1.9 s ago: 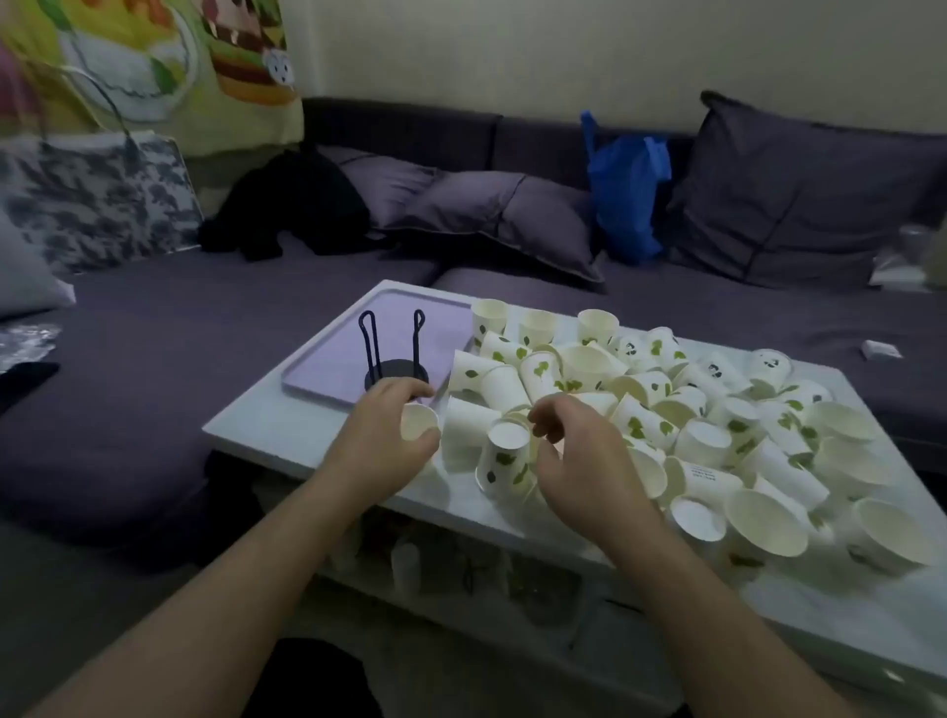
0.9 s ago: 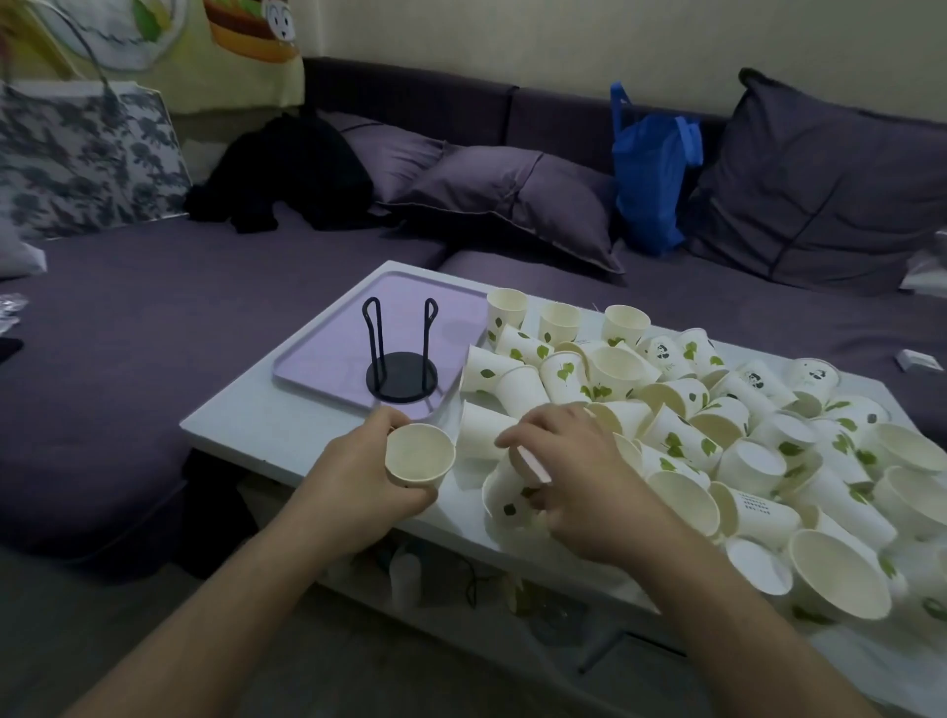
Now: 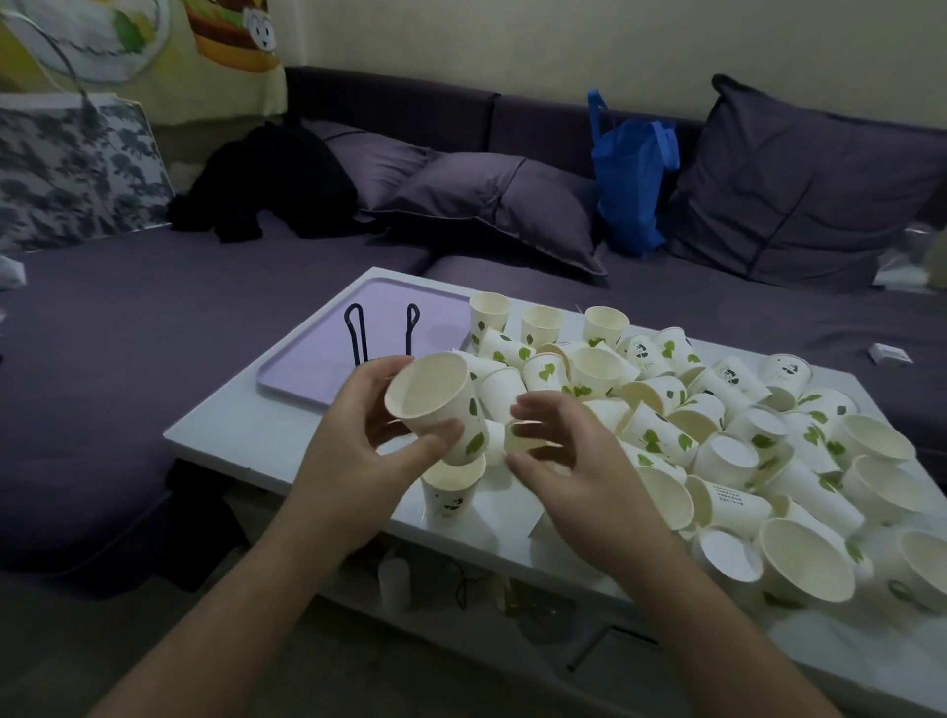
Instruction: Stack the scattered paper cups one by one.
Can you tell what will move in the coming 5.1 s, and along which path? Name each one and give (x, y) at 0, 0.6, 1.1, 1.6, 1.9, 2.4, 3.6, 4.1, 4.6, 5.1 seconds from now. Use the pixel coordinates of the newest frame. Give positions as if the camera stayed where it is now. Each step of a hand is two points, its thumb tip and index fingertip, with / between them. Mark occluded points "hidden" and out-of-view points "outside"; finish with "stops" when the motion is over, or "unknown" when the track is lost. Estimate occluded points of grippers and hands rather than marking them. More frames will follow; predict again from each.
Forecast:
white paper cup with green leaves: (441, 404) (453, 457) (453, 457) hidden hidden hidden hidden hidden hidden hidden
plain white paper cup: (547, 530) (547, 530) (546, 522) (467, 424) (441, 412) (436, 439) hidden hidden hidden hidden
plain white paper cup: (493, 443) (493, 443) (493, 443) (493, 443) (493, 443) (452, 415) (468, 444) (468, 444) (468, 444) hidden
white paper cup: (664, 500) (664, 500) (664, 500) (664, 500) (664, 500) (664, 500) hidden (648, 535) (544, 464) (453, 405)
left hand: (463, 441)/(427, 366) (481, 512)/(442, 401) (487, 521)/(465, 412) (493, 479)/(466, 378) (475, 463)/(445, 378) (468, 490)/(445, 406) (461, 473)/(421, 373) (579, 544)/(579, 475) (564, 518)/(537, 411) (485, 446)/(449, 373)
right hand: (510, 453)/(517, 405) (553, 495)/(546, 444) (521, 523)/(530, 509) (514, 448)/(503, 403) (513, 432)/(489, 366) (474, 466)/(458, 417) (550, 454)/(555, 399) (650, 521)/(674, 545) (571, 521)/(568, 459) (578, 488)/(579, 446)

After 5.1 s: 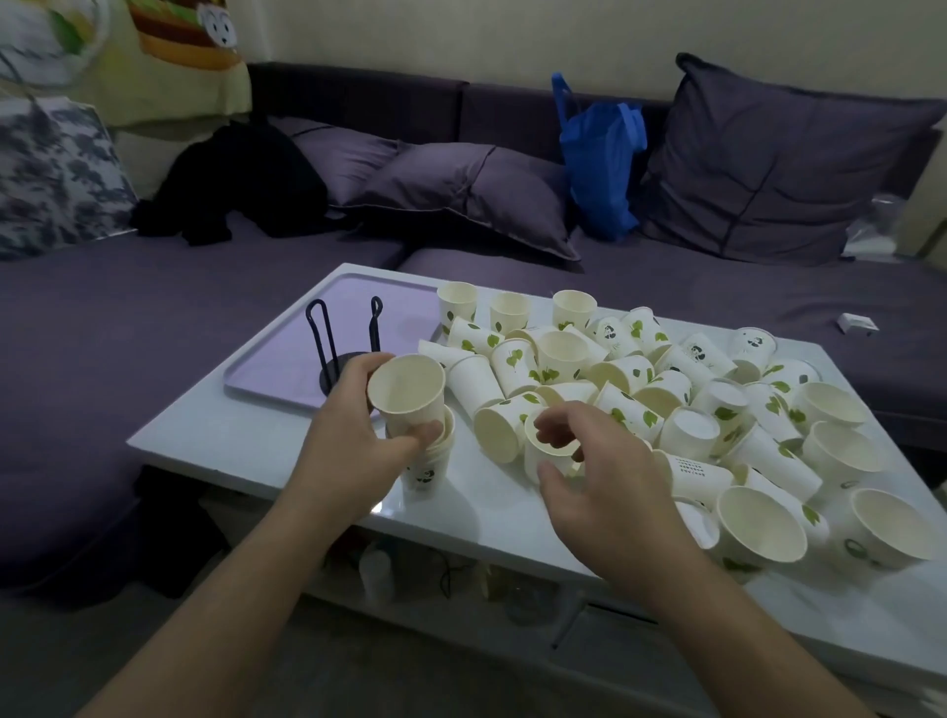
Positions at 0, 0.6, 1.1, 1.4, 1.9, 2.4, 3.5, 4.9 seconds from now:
white paper cup: (408, 394) (419, 413) hidden hidden hidden hidden hidden hidden
white paper cup: (549, 447) (545, 450) (463, 416) (406, 381) (415, 416) (415, 416) (415, 416) hidden
plain white paper cup: (697, 526) (697, 526) (697, 526) (697, 526) (675, 541) (654, 556) (577, 479) hidden
white paper cup with green print: (758, 533) (758, 533) (758, 533) (758, 533) (758, 533) (758, 533) (717, 506) (438, 386)
left hand: (443, 433)/(403, 362) (488, 485)/(484, 435) (496, 463)/(452, 374) (443, 416)/(390, 342) (513, 473)/(501, 417) (584, 560)/(587, 537) (607, 495)/(563, 415) (443, 454)/(409, 388)
right hand: (535, 468)/(534, 426) (557, 469)/(546, 464) (518, 472)/(522, 397) (517, 470)/(523, 417) (576, 471)/(575, 456) (672, 525)/(682, 524) (716, 526)/(727, 474) (409, 413)/(440, 333)

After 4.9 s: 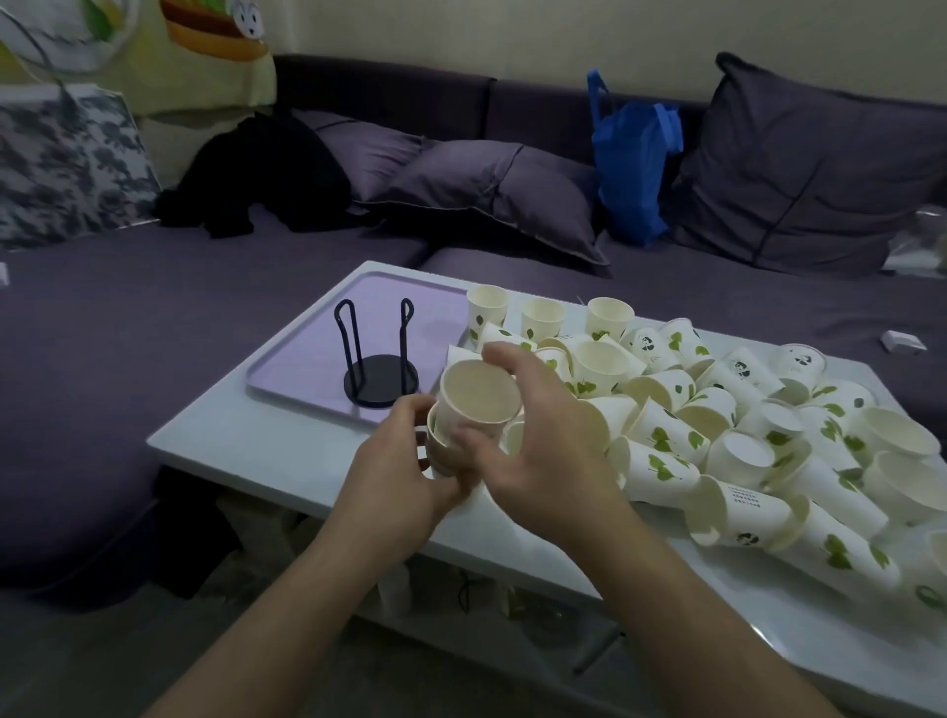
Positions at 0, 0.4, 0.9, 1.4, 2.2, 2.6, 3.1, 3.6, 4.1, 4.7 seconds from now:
white paper cup with green leaves: (546, 439) (546, 439) (543, 454) (544, 522) (496, 381) (466, 378) (465, 419) hidden hidden hidden
white paper cup with green leaves: (653, 474) (653, 474) (653, 474) (633, 483) (604, 460) (593, 439) (502, 356) (476, 408) stops
plain white paper cup: (514, 395) (514, 395) (514, 395) (514, 395) (514, 395) (514, 395) (514, 395) (514, 395) (503, 383) (445, 358)
left hand: (482, 473)/(447, 401) (477, 482)/(420, 408) (529, 591)/(527, 549) (585, 571)/(550, 489) (549, 432)/(502, 348) (501, 427)/(471, 356) (481, 463)/(451, 377) (418, 462)/(434, 394) (391, 471)/(403, 431) (458, 389)/(415, 310)
right hand: (451, 430)/(486, 344) (553, 429)/(557, 393) (567, 447)/(552, 420) (632, 474)/(615, 437) (598, 499)/(612, 438) (578, 477)/(609, 410) (488, 390)/(529, 330) (563, 410)/(555, 366) (511, 421)/(526, 402) (467, 419)/(490, 355)

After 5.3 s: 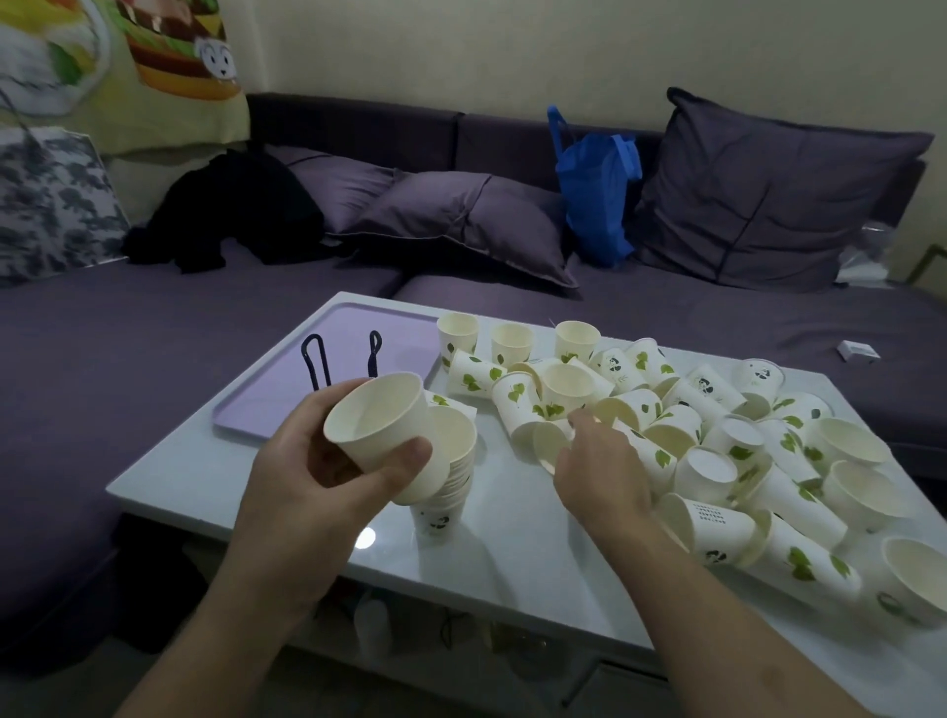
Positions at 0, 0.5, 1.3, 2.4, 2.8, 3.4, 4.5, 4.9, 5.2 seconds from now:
plain white paper cup: (388, 434) (413, 407) hidden hidden hidden hidden hidden hidden hidden
white paper cup: (556, 443) (554, 416) (433, 418) (416, 410) (416, 410) (416, 410) hidden hidden hidden
white paper cup with green leaves: (450, 406) hidden hidden (503, 394) (472, 487) (491, 473) (416, 404) hidden hidden
white paper cup with text and panda: (707, 530) (707, 530) (707, 530) (707, 530) (707, 530) (651, 507) (504, 361) (417, 401) (417, 401)
left hand: (419, 464)/(386, 393) (449, 447)/(403, 365) (448, 482)/(414, 399) (490, 456)/(451, 409) (513, 489)/(458, 443) (533, 486)/(477, 422) (425, 471)/(382, 384) (422, 475)/(388, 390) (424, 477)/(381, 396)
right hand: (581, 449)/(575, 423) (590, 410)/(571, 398) (515, 380)/(492, 386) (501, 426)/(519, 388) (552, 529)/(541, 463) (663, 537)/(625, 458) (508, 380)/(535, 321) (440, 394)/(458, 330) (582, 401)/(563, 378)

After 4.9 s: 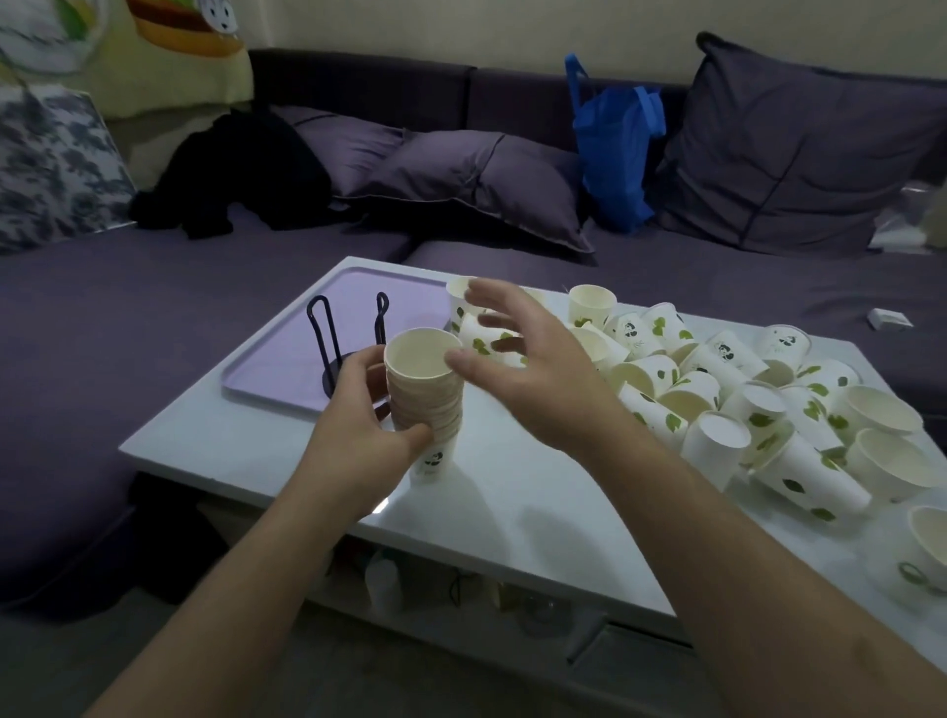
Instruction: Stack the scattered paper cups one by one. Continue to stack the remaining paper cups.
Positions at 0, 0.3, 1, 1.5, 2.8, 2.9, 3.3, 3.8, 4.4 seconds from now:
white paper cup with round green logo: (920, 552) (920, 552) (920, 552) (920, 552) (885, 551) (826, 563) (730, 525) (709, 488) (527, 330)
white paper cup with dark lettering: (891, 468) (891, 468) (891, 468) (891, 468) (891, 468) (891, 468) (892, 463) (900, 498) (666, 430)
left hand: (430, 436)/(395, 350) (431, 438)/(387, 356) (585, 589)/(603, 554) outside (806, 613)/(800, 577) (852, 632)/(800, 534) (815, 589)/(762, 503) (792, 535)/(738, 457) (587, 369)/(531, 303)
right hand: (447, 352)/(467, 287) (597, 360)/(577, 337) (815, 534)/(790, 533) outside outside (902, 583)/(921, 610) outside/(929, 477) outside (718, 414)/(711, 451)

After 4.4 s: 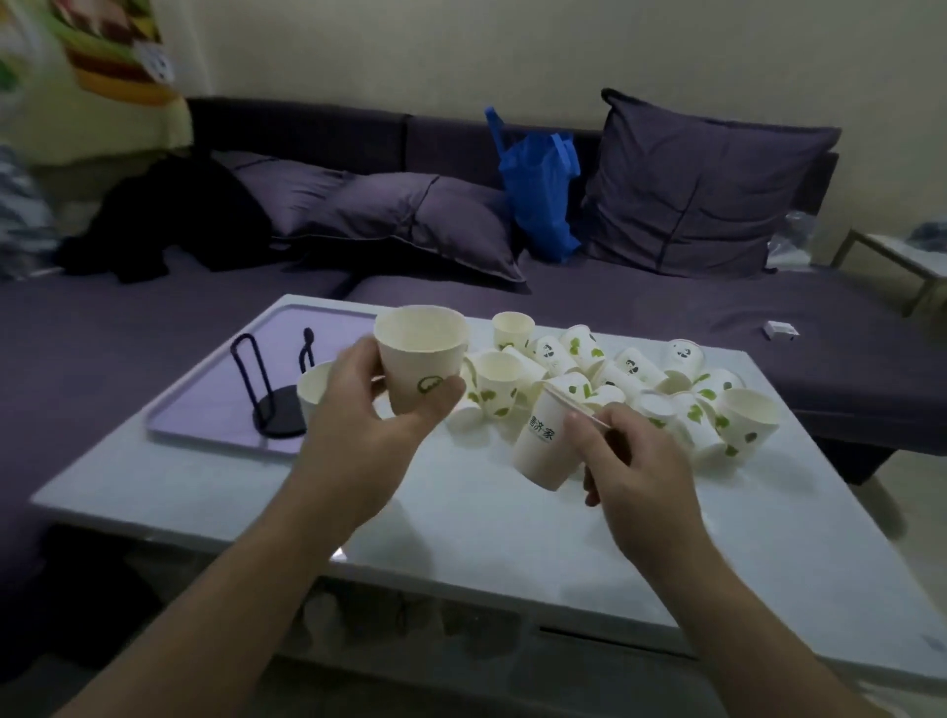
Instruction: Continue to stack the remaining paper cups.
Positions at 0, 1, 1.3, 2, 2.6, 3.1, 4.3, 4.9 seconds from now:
white paper cup with round green logo: (422, 355) (336, 384) hidden hidden hidden hidden hidden hidden
white paper cup with dark lettering: (556, 437) (382, 345) (342, 351) (334, 377) stops
white paper cup with green leaves: (699, 474) (699, 474) (699, 474) (699, 474) (617, 672) outside (457, 698) (287, 261)
left hand: (459, 386)/(416, 331) (351, 440)/(311, 369) (347, 435)/(314, 373) (552, 584)/(538, 513) (525, 690)/(532, 690) outside (430, 644)/(435, 642) (329, 275)/(271, 186)
right hand: (574, 417)/(581, 451) (400, 336)/(404, 367) (339, 351)/(355, 361) (559, 426)/(538, 425) (547, 527)/(533, 546) outside (463, 667)/(465, 647) (446, 344)/(457, 313)

